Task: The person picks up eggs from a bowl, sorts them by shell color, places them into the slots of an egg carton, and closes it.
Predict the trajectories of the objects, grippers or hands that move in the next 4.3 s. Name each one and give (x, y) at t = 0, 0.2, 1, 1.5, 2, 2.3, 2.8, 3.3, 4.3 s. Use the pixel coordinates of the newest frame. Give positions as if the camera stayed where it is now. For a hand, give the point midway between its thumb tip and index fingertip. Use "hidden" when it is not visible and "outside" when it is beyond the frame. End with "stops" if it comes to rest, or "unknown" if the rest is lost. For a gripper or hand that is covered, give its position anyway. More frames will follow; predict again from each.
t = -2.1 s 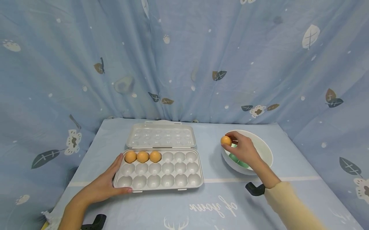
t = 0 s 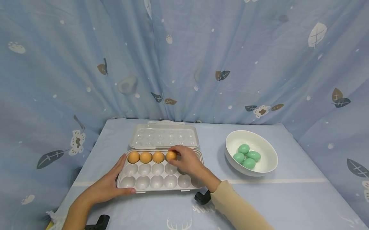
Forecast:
green egg: (239, 157) (239, 157) (239, 157) (239, 157) (239, 157) (239, 157) (239, 157) (238, 157) (232, 143)
right hand: (167, 157) (166, 157) (176, 152) (193, 145) (212, 143) (223, 144) (233, 151) (234, 158) (228, 143)

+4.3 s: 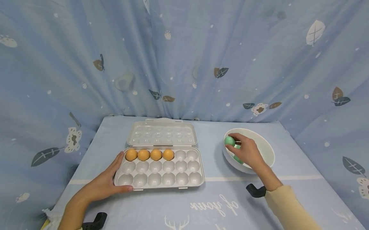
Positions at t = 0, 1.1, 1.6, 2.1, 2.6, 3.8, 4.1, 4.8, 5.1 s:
green egg: (229, 141) (184, 144) (167, 150) (151, 157) (137, 163) (128, 166) stops
right hand: (226, 141) (180, 144) (162, 152) (147, 159) (131, 164) (128, 161) (141, 149) (176, 132) (190, 130)

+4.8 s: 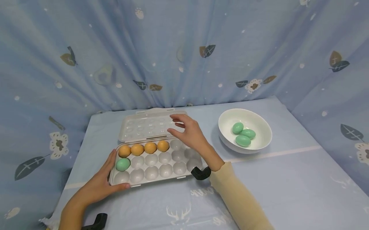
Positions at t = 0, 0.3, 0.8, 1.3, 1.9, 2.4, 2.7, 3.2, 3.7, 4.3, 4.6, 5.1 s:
green egg: (248, 134) (248, 134) (248, 134) (249, 134) (250, 133) (234, 135) (227, 134) (225, 128) (212, 123) (185, 131) (173, 137) (157, 146)
right hand: (168, 124) (182, 119) (218, 109) (235, 119) (244, 129) (232, 135) (225, 135) (222, 129) (210, 123) (181, 132) (170, 139) (154, 148)

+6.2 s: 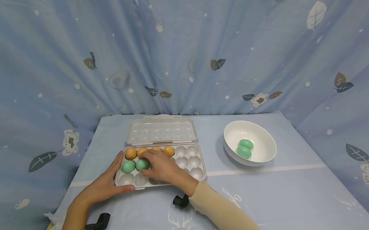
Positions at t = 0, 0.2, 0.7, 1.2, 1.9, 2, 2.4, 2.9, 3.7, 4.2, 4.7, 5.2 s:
green egg: (246, 144) (246, 144) (246, 144) (246, 144) (246, 144) (246, 144) (246, 144) (246, 144) (233, 144) (232, 146) (231, 139) (223, 138)
right hand: (138, 165) (139, 166) (144, 161) (167, 150) (203, 137) (208, 137) (227, 135) (243, 138) (230, 143) (228, 145) (227, 139) (220, 137)

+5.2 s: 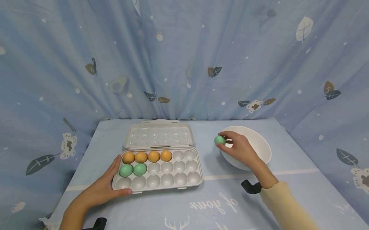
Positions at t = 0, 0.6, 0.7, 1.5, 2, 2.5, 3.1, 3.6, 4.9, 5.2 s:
green egg: (220, 141) (194, 150) (190, 151) (156, 163) (155, 167) stops
green egg: (241, 155) (241, 155) (241, 155) (241, 155) (241, 155) (241, 155) (241, 155) hidden (237, 153) (230, 148)
right hand: (216, 141) (191, 150) (187, 152) (153, 165) (151, 169) (150, 169) (176, 142) (218, 123) (234, 151) (226, 149)

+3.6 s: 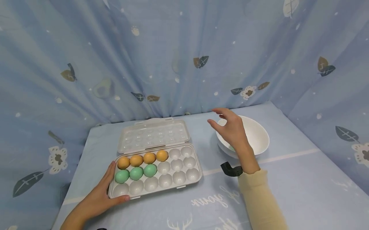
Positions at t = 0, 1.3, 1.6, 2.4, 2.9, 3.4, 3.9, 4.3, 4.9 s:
green egg: hidden (233, 145) (225, 141) (216, 129) (192, 136) (175, 149) (167, 160) (165, 165) (163, 167)
right hand: (209, 116) (230, 143) (222, 142) (211, 130) (188, 138) (171, 151) (163, 163) (162, 167) (161, 168)

